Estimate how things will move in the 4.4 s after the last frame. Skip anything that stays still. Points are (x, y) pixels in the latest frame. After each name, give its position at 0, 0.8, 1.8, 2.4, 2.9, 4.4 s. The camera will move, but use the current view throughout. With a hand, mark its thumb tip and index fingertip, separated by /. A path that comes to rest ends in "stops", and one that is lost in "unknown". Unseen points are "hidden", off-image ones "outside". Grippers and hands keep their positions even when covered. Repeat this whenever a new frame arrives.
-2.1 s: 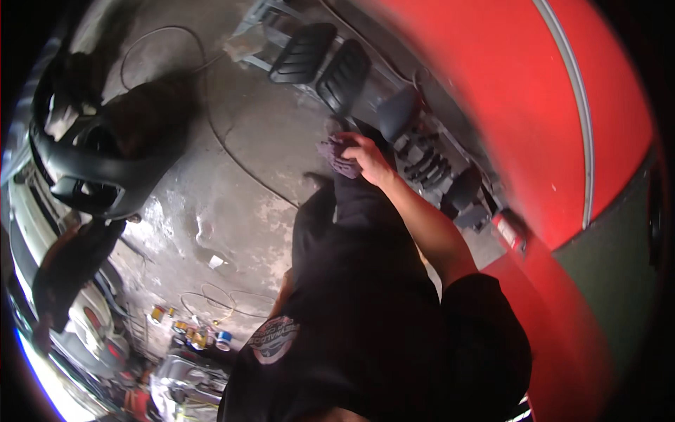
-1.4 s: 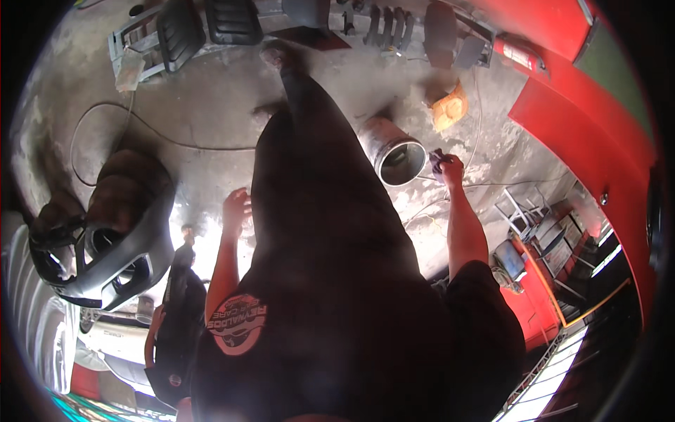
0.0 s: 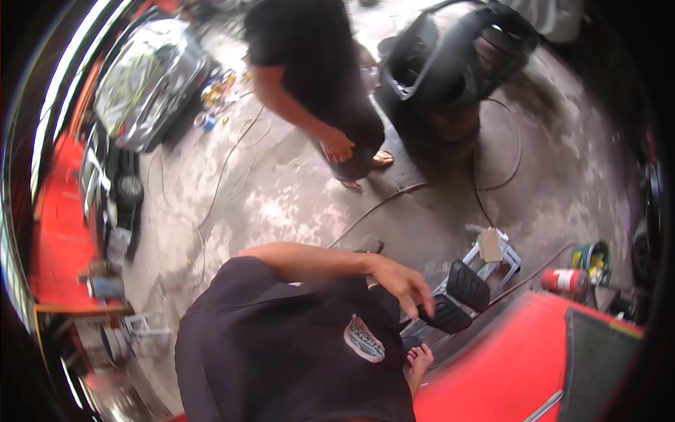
left hand: (409, 319)/(423, 318) (154, 302)/(204, 332) (118, 243)/(122, 160) (135, 208)/(168, 179) (311, 229)/(321, 222) (469, 228)/(468, 228)
right hand: (418, 348)/(423, 344) (414, 281)/(416, 274) (364, 224)/(364, 221) (328, 221)/(329, 218) (381, 262)/(383, 259) (483, 262)/(476, 266)

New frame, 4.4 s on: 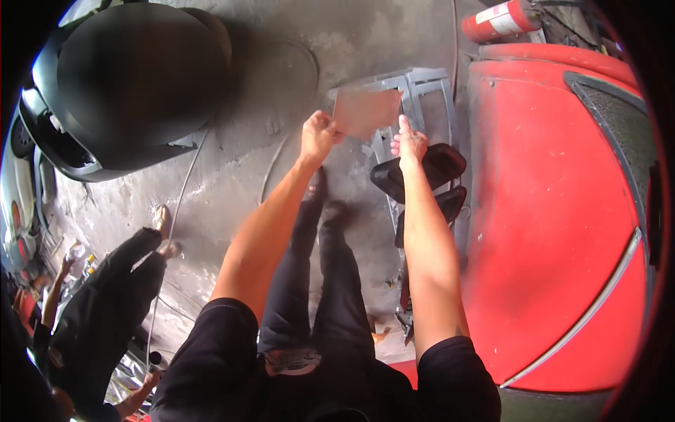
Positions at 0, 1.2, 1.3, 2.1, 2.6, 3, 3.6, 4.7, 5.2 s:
metal putty spreader with orange stain: (365, 112) (331, 364) (347, 378) (321, 354) (344, 360) (355, 382) (314, 413) (228, 412) (205, 399)
plain metal putty spreader: hidden (345, 316) (353, 321) (305, 316) (326, 317) (344, 328) (326, 384) (212, 376) (189, 383)
left hand: (336, 120)/(335, 121) (299, 323)/(299, 313) (313, 333)/(317, 321) (286, 330)/(286, 323) (305, 334)/(305, 325) (320, 344)/(321, 332) (301, 386)/(294, 375) (231, 393)/(232, 386) (207, 388)/(205, 381)
right hand: (401, 119)/(398, 131) (352, 316)/(348, 303) (361, 322)/(355, 311) (441, 270)/(439, 274) (434, 272)/(435, 272) (359, 345)/(352, 333) (330, 390)/(324, 380) (212, 380)/(211, 372) (188, 385)/(184, 381)

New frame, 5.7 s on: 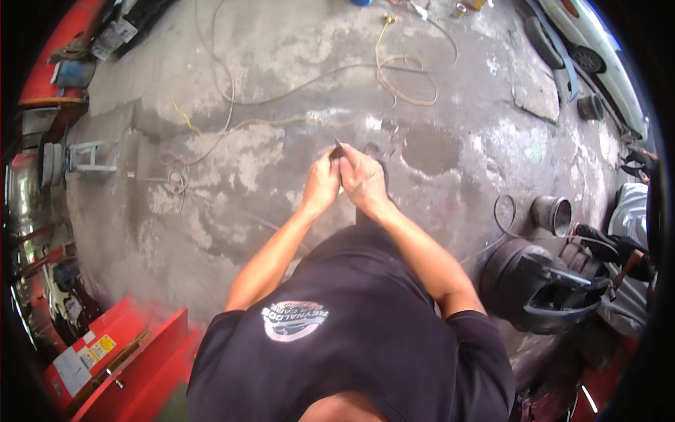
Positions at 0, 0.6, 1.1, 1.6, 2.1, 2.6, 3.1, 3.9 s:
metal putty spreader with orange stain: (334, 155) (323, 28) outside outside outside outside outside outside
plain metal putty spreader: (341, 149) (340, 35) outside outside outside outside outside (386, 14)
left hand: (336, 158)/(339, 148) (315, 22)/(322, 25) outside outside outside outside outside outside
right hand: (349, 153)/(349, 139) (336, 16)/(332, 2) outside outside outside outside outside (392, 9)/(394, 12)

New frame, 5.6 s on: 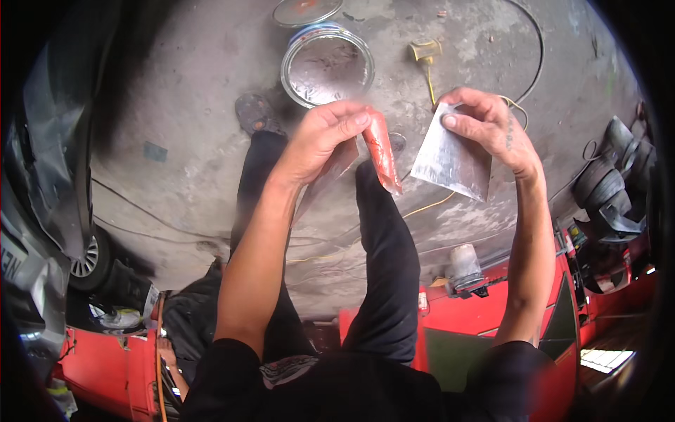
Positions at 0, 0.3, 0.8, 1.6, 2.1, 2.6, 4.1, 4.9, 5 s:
metal putty spreader with orange stain: (332, 172) (338, 172) (340, 174) (343, 172) (345, 174) (360, 184) (372, 168) (354, 144) (356, 168)
plain metal putty spreader: (454, 154) (440, 126) (426, 123) (429, 135) (434, 142) (448, 125) (461, 170) (430, 186) (428, 180)
red hardener tube: (381, 150) (381, 153) (378, 160) (378, 161) (381, 157) (386, 137) (401, 142) (370, 81) (380, 79)
left hand: (368, 115)/(379, 122) (372, 117)/(377, 119) (376, 119)/(378, 127) (378, 121)/(382, 132) (382, 127)/(385, 126) (392, 150)/(389, 127) (374, 128)/(374, 131) (350, 117)/(350, 116) (345, 147)/(340, 132)
right hand: (439, 124)/(435, 120) (446, 103)/(447, 86) (428, 101)/(428, 84) (429, 112)/(428, 97) (441, 112)/(438, 100) (454, 98)/(457, 85) (477, 165)/(479, 157) (446, 185)/(453, 176) (443, 181)/(451, 168)

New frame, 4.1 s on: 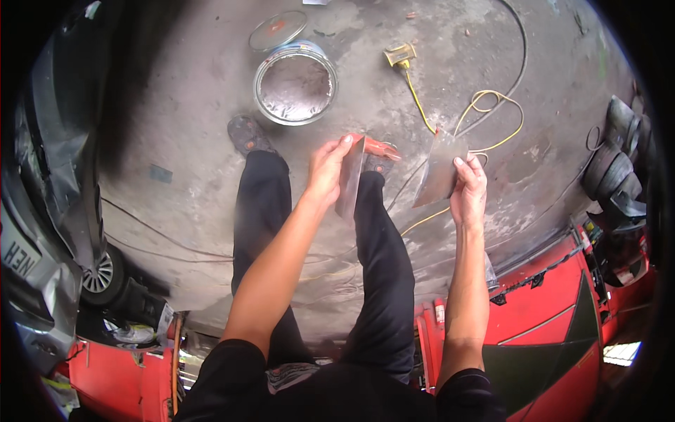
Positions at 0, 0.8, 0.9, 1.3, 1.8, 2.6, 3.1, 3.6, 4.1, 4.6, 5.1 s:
metal putty spreader with orange stain: (352, 177) (340, 157) (339, 178) (304, 157) (286, 150) (249, 164) (284, 157) (286, 155) (285, 151) (324, 213) (324, 202)
plain metal putty spreader: (442, 169) (411, 188) (407, 182) (385, 165) (361, 157) (348, 175) (342, 170) (342, 169) (353, 173) (359, 150) (362, 132)
red hardener tube: (378, 148) (347, 93) (352, 90) (352, 90) hidden hidden hidden hidden hidden hidden hidden
left hand: (349, 137)/(353, 141) (333, 131)/(335, 130) (324, 159)/(321, 146) (274, 156)/(276, 138) (264, 147)/(267, 132) (224, 164)/(230, 151) (260, 145)/(277, 128) (264, 143)/(277, 125) (256, 141)/(271, 125) (310, 187)/(335, 175) (314, 182)/(333, 173)
right hand: (457, 161)/(460, 153) (427, 185)/(434, 176) (421, 181)/(429, 167) (399, 180)/(398, 161) (382, 176)/(364, 157) (361, 191)/(358, 170) (357, 197)/(338, 178) (357, 198)/(337, 180) (381, 188)/(369, 170) (370, 184)/(362, 169) (380, 165)/(380, 152)

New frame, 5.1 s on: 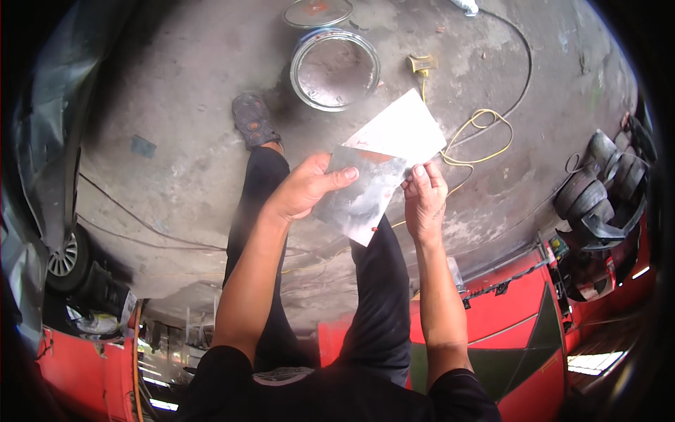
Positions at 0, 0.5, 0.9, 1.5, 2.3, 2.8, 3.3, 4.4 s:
metal putty spreader with orange stain: (361, 193) (304, 162) (277, 140) (268, 130) (256, 119) (258, 116) (258, 112) (260, 98)
plain metal putty spreader: (401, 130) (365, 98) (333, 77) (334, 75) (344, 75) (341, 72) (346, 73) (408, 116)
left hand: (357, 171)/(369, 165) (288, 133)/(313, 118) (249, 120)/(276, 106) (229, 116)/(254, 96) (230, 111)/(246, 94) (233, 110)/(245, 94) (231, 107)/(243, 93) (239, 100)/(244, 82)
right hand: (415, 164)/(412, 152) (380, 103)/(381, 85) (348, 64)/(350, 61) (341, 64)/(347, 62) (352, 62)/(360, 54) (346, 58)/(354, 55) (350, 56)/(356, 54) (433, 126)/(432, 112)

